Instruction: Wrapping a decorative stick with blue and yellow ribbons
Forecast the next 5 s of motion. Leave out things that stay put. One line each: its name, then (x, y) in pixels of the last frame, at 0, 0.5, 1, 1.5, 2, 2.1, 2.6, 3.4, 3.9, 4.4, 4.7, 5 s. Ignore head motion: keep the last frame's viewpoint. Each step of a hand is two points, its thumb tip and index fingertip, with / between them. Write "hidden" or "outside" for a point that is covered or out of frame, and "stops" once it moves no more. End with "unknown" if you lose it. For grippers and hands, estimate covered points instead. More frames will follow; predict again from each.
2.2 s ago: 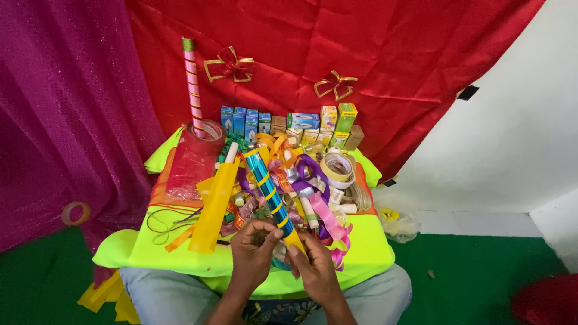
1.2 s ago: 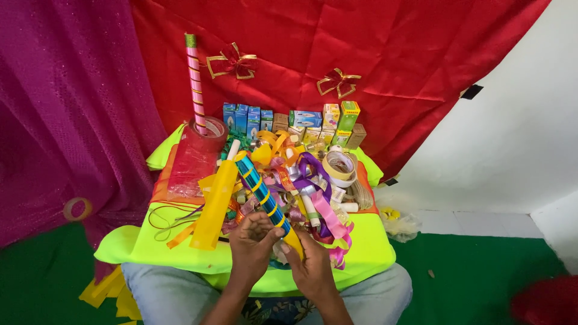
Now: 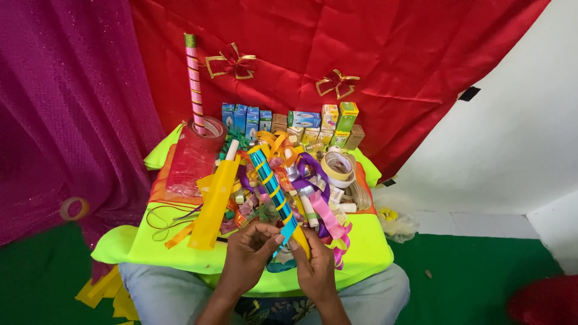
stick wrapped in blue and yellow ribbons: (278, 200) (278, 205) (271, 199) (260, 204) (259, 204) (257, 203) (258, 203) (253, 201) (255, 198) (251, 201) (254, 196) (256, 197)
left hand: (281, 237)/(281, 236) (285, 229)/(281, 233) (281, 227)/(272, 235) (279, 231)/(276, 230) (280, 237)/(277, 229) (279, 233)/(270, 225) (281, 239)/(269, 226) (281, 241)/(276, 226) (283, 237)/(269, 226) (282, 238)/(277, 228) stops
right hand: (292, 242)/(292, 228) (295, 245)/(280, 240) (284, 247)/(277, 241) (280, 249)/(277, 231) (286, 250)/(270, 246) (281, 250)/(277, 233) (289, 251)/(271, 249) (286, 252)/(273, 242) (283, 250)/(275, 237) (287, 247)/(280, 235) (290, 247)/(275, 242) (296, 247)/(275, 244)

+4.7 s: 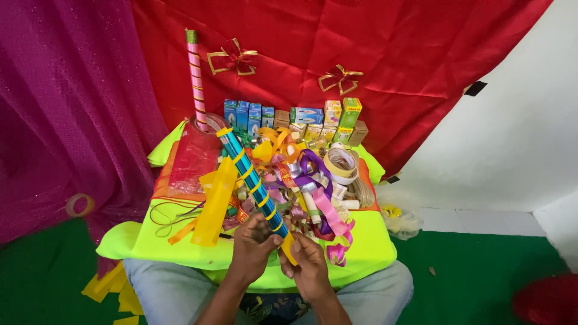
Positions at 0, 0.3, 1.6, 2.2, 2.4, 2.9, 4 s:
stick wrapped in blue and yellow ribbons: (256, 191) (258, 192) (261, 186) (248, 187) (264, 181) (257, 184) (229, 205)
right hand: (292, 242)/(277, 237) (298, 242)/(278, 239) (289, 248)/(274, 238) (281, 246)/(275, 237) (287, 247)/(271, 242) (289, 248)/(273, 243) (292, 239)/(289, 223)

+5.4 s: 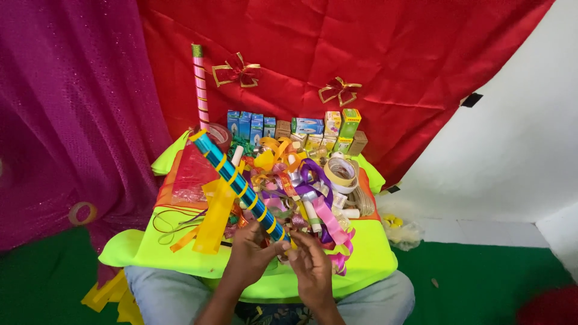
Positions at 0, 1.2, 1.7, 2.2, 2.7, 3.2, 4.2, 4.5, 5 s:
stick wrapped in blue and yellow ribbons: (243, 190) (261, 189) (265, 188) (254, 195) (240, 196) (254, 199) (229, 205) (232, 207) (247, 206)
small cream piece of tape: hidden (289, 242) (293, 242) (289, 244) (285, 236) (294, 242) (290, 244) (293, 248) (310, 243)
left hand: (290, 243)/(282, 231) (288, 235)/(285, 224) (281, 236)/(286, 225) (281, 240)/(280, 229) (274, 235)/(269, 219) (286, 242)/(270, 246) (267, 234)/(265, 229) (270, 239)/(268, 221) (277, 242)/(277, 225)
right hand: (291, 252)/(291, 233) (286, 251)/(292, 231) (293, 250)/(296, 231) (294, 250)/(288, 238) (298, 250)/(299, 234) (297, 248)/(295, 242) (285, 255)/(289, 232) (284, 254)/(289, 234) (302, 244)/(295, 236)

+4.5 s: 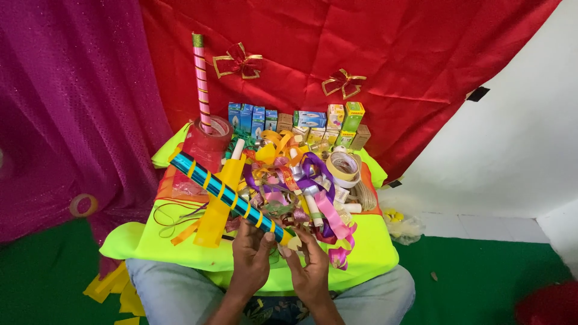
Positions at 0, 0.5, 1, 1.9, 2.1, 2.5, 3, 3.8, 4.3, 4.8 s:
stick wrapped in blue and yellow ribbons: (233, 200) (248, 200) (252, 197) (251, 197) (254, 196) (256, 195) (243, 198) (242, 196) (246, 192) (254, 190)
small cream piece of tape: (294, 242) (312, 237) (306, 245) (301, 249) (303, 248) (306, 244) (301, 248) (299, 247) (307, 244) (310, 246)
left hand: (272, 233)/(269, 214) (278, 236)/(278, 218) (282, 238)/(281, 228) (281, 239)/(281, 224) (282, 240)/(278, 221) (276, 237)/(276, 217) (272, 233)/(273, 219) (275, 227)/(274, 213) (267, 220)/(280, 211) (266, 221)/(292, 205)
right hand: (286, 248)/(291, 228) (304, 238)/(297, 230) (295, 240)/(291, 235) (291, 243)/(287, 237) (293, 242)/(289, 237) (296, 240)/(293, 237) (290, 243)/(287, 238) (291, 244)/(292, 233) (295, 242)/(297, 231) (299, 244)/(298, 235)

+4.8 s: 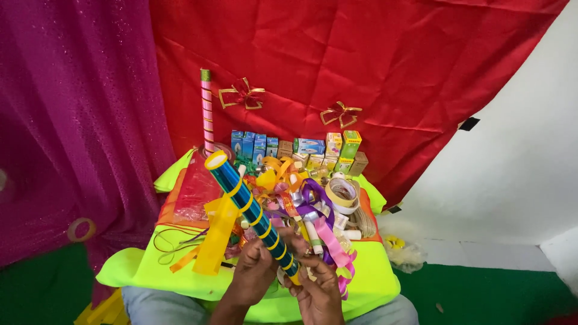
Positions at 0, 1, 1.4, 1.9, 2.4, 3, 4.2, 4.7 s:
stick wrapped in blue and yellow ribbons: (256, 217) (252, 230) (254, 211) (240, 213) (237, 211) (215, 223) (209, 268) (212, 294)
small cream piece of tape: (311, 274) (305, 279) (315, 263) (307, 255) (293, 264) (285, 262) (292, 258) (297, 261)
left hand: (267, 248)/(293, 232) (207, 216)/(251, 207) (294, 261)/(293, 246) (287, 258)/(285, 242) (285, 260)/(274, 253) (274, 254)/(267, 242) (278, 266)/(270, 252) (286, 273)/(274, 265)
right hand: (300, 272)/(299, 262) (294, 279)/(295, 269) (305, 261)/(307, 253) (302, 260)/(300, 258) (294, 270)/(291, 259) (282, 280)/(281, 268) (293, 277)/(295, 267) (296, 271)/(295, 270)

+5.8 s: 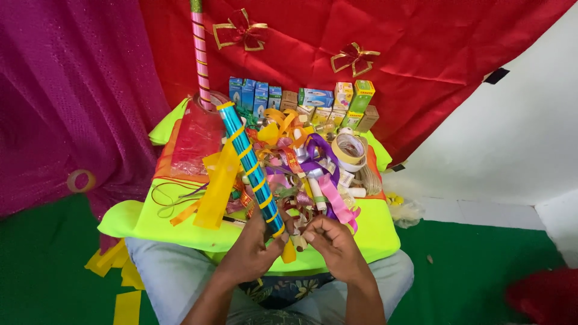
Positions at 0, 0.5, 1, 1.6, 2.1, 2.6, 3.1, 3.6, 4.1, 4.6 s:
stick wrapped in blue and yellow ribbons: (256, 179) (261, 177) (253, 170) (192, 209) (233, 184) (239, 190) (254, 192) stops
small cream piece of tape: (301, 241) (300, 242) (300, 236) (300, 227) (303, 219) (306, 226) (303, 231) (299, 230) (300, 224) (302, 221)
left hand: (288, 233)/(287, 196) (289, 235)/(288, 214) (270, 236)/(273, 215) (276, 223)/(265, 203) (284, 225)/(276, 185) (291, 230)/(281, 209) (293, 235)/(286, 223) (291, 231)/(280, 215) (291, 227)/(284, 208) (300, 235)/(287, 205)
right hand: (306, 233)/(305, 240) (302, 236)/(303, 241) (316, 226)/(314, 233) (296, 234)/(301, 220) (306, 222)/(306, 222) (312, 225)/(309, 225) (312, 228)/(308, 232) (306, 231)/(302, 235) (303, 229)/(297, 233) (307, 227)/(302, 228)

